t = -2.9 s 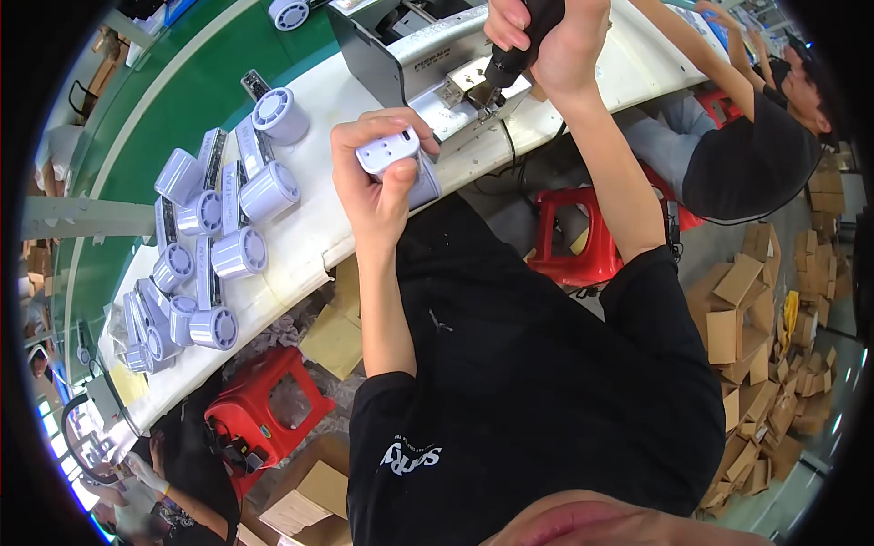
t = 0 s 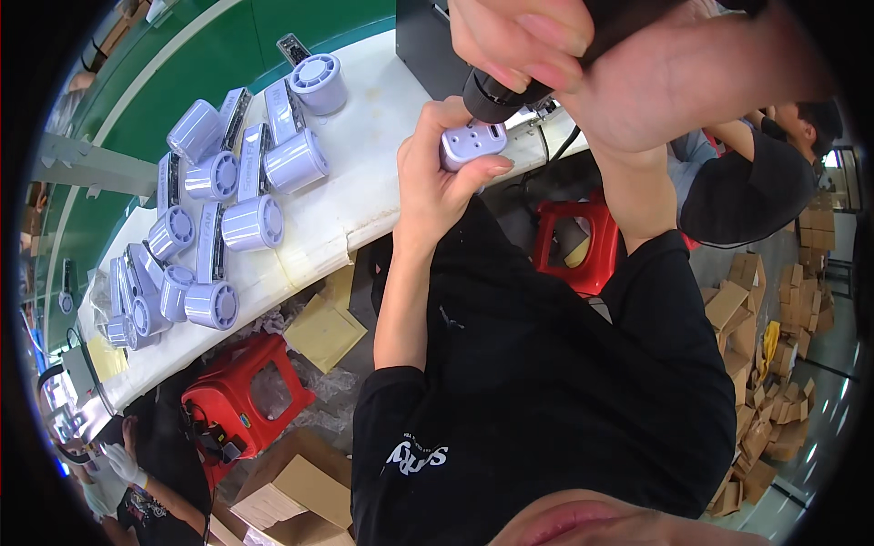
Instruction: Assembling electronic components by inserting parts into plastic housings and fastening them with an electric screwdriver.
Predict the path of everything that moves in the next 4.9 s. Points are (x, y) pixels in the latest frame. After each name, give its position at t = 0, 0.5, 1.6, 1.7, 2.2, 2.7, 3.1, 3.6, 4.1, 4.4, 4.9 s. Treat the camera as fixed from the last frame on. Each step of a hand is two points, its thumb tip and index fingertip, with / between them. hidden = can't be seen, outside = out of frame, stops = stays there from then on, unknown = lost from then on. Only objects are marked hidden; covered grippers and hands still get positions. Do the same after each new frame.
black electric screwdriver: hidden (625, 39) (701, 71) (679, 60) (584, 29) (603, 34) (595, 22) outside (672, 18) (570, 8) outside
lavender handheld fan: (471, 147) (467, 131) (470, 135) (471, 134) (474, 131) (474, 134) (472, 132) (466, 132) hidden outside outside
left hand: (512, 166)/(469, 119) (506, 134)/(471, 100) (512, 157)/(472, 107) (512, 156)/(472, 107) (520, 150)/(479, 106) (525, 148)/(478, 106) (521, 141)/(477, 105) (502, 131)/(468, 107) outside outside (302, 51)/(273, 60)

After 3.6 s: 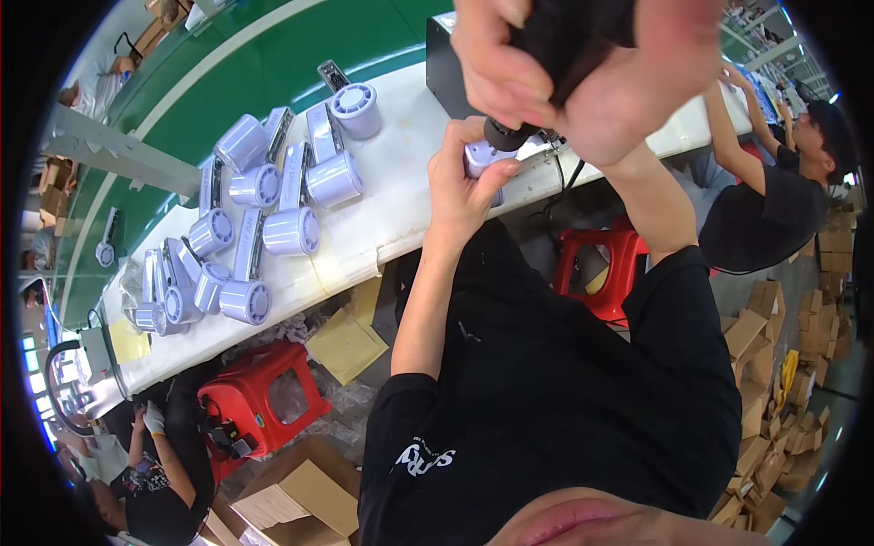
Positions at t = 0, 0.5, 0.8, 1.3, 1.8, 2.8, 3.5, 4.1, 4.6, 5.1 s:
black electric screwdriver: (560, 48) (673, 48) (586, 40) (601, 19) (668, 88) (697, 165) (631, 75) (623, 67) (596, 60) (600, 53)
lavender handheld fan: (486, 161) outside outside (442, 7) (442, 7) (442, 7) (442, 7) hidden hidden hidden
lavender handheld fan: (351, 105) (351, 105) (351, 105) (342, 97) (527, 90) (521, 193) (504, 159) stops
lavender plastic end cap: hidden hidden hidden hidden (558, 68) (522, 183) (494, 151) (501, 149) (508, 150) (510, 154)
left hand: (520, 161)/(490, 138) outside (362, 16)/outside (342, 76)/(315, 82) (480, 107)/(454, 57) (540, 201)/(532, 141) (525, 162)/(498, 133) (531, 162)/(507, 133) (535, 163)/(508, 129) (542, 172)/(510, 136)
right hand: outside/(523, 1) (652, 15)/(653, 24) (597, 75)/(604, 54) (600, 50)/(607, 43) (572, 83)/(588, 50) (590, 191)/(584, 142) (687, 66)/(603, 56) unknown

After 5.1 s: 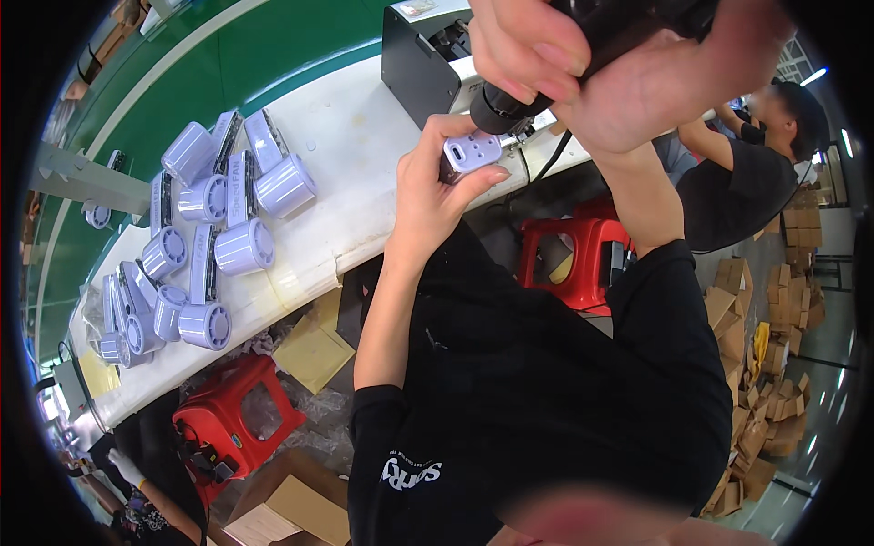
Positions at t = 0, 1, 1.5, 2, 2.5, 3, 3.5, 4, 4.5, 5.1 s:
black electric screwdriver: (594, 38) (575, 67) (598, 77) (631, 88) (597, 65) (569, 70) (575, 67) (590, 47) (657, 46) (534, 51)
lavender handheld fan: (468, 157) (463, 156) (463, 158) (460, 156) (462, 152) (467, 155) (463, 154) (462, 154) (464, 141) outside
lavender plastic end cap: (472, 150) (466, 149) (460, 149) (458, 147) (466, 145) (470, 149) (467, 147) (467, 148) (437, 132) outside
left hand: (507, 169)/(472, 131) (504, 172)/(468, 128) (491, 164)/(463, 129) (489, 163)/(460, 130) (495, 159)/(466, 130) (501, 162)/(469, 133) (498, 162)/(467, 133) (496, 164)/(468, 133) (467, 145)/(439, 113) outside

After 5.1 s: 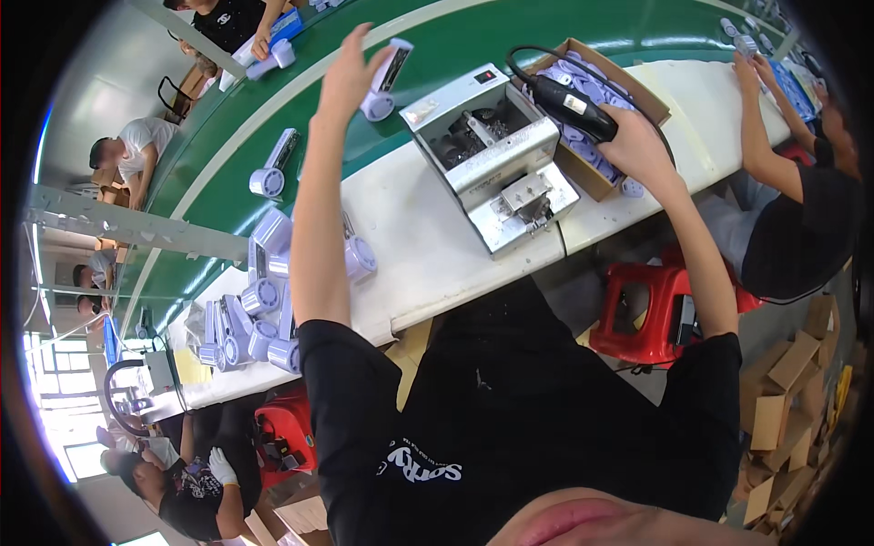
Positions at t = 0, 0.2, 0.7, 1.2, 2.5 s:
black electric screwdriver: (571, 106) (598, 89) (707, 81) (615, 324) (562, 175)
lavender handheld fan: (385, 85) (412, 51) (412, 51) (412, 51) hidden
lavender handheld fan: (272, 169) (272, 169) (282, 116) (453, 323) (445, 274)
lavender plastic end cap: hidden hidden (628, 96) (484, 287) (437, 261)
left hand: (384, 49)/(360, 28) (299, 117)/(273, 109) (308, 104)/(288, 68) (479, 328)/(473, 252) (460, 281)/(445, 234)
right hand: (603, 139)/(598, 111) (604, 126)/(609, 106) (636, 106)/(642, 83) (514, 287)/(526, 275) (622, 140)/(544, 127)

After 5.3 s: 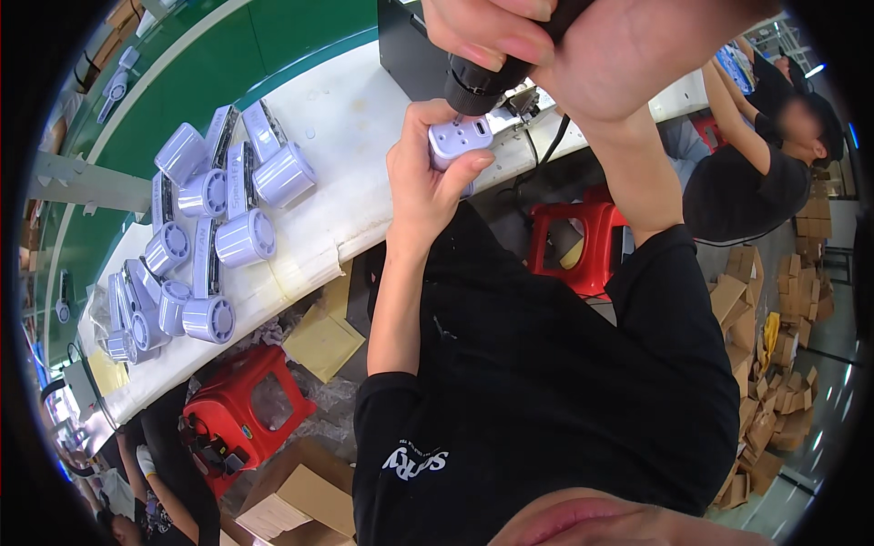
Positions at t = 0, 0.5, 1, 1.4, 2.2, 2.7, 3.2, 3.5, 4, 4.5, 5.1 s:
black electric screwdriver: hidden hidden (646, 48) (599, 54) hidden hidden hidden hidden hidden (726, 44) (513, 12)
lavender handheld fan: (459, 143) (460, 146) (459, 139) (462, 142) (458, 147) (455, 148) (459, 150) (459, 147) (466, 160) outside outside
lavender plastic end cap: (460, 135) (460, 138) (455, 124) (451, 131) (460, 132) (460, 137) (463, 140) (463, 139) (469, 156) outside hidden
left hand: (495, 154)/(452, 118) (494, 155)/(452, 117) (490, 148)/(451, 96) (481, 144)/(451, 111) (492, 145)/(456, 113) (495, 148)/(461, 115) (500, 153)/(463, 120) (498, 149)/(462, 117) (509, 172)/(469, 135) outside (200, 130)/(175, 137)

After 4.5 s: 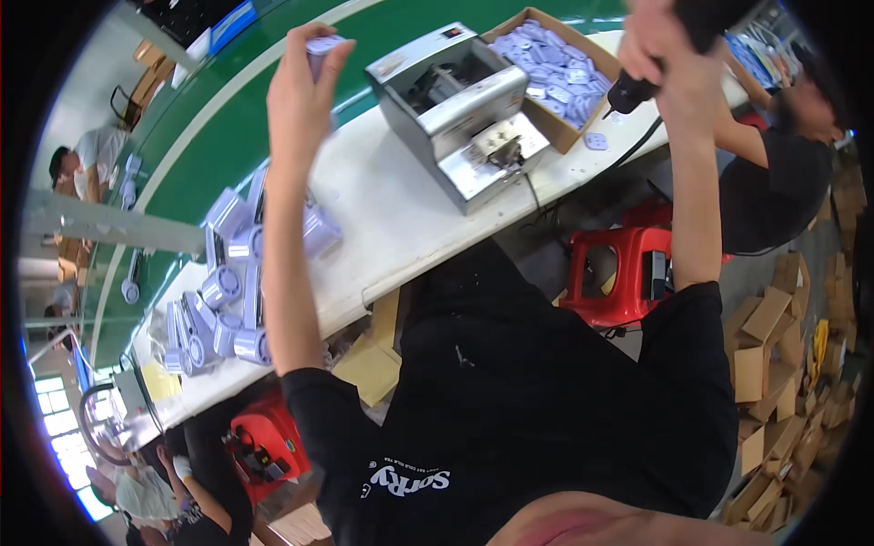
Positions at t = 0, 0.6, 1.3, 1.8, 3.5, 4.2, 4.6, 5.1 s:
black electric screwdriver: (676, 41) (496, 50) (579, 33) (525, 101) (574, 113) (445, 115) (439, 124) (399, 137)
lavender handheld fan: (324, 66) (341, 59) (341, 59) (341, 59) hidden hidden hidden hidden
lavender handheld fan: (228, 213) (229, 224) (208, 205) (364, 249) (420, 217) (432, 209) (433, 208) (422, 213)
lavender plastic end cap: hidden hidden (556, 34) (454, 180) (422, 197) (438, 198) (438, 198) (430, 197)
left hand: (342, 55)/(321, 41) (239, 188)/(218, 193) (215, 191)/(192, 168) (398, 232)/(343, 178) (444, 209)/(418, 177) (469, 212)/(436, 179) (469, 217)/(435, 178) (461, 211)/(426, 176)
right hand: (628, 4)/(630, 4) (533, 76)/(524, 52) (550, 44)/(552, 36) (451, 174)/(444, 154) (746, 31)/(590, 15) outside/(471, 13) outside/(458, 27) (408, 33)/(402, 75)

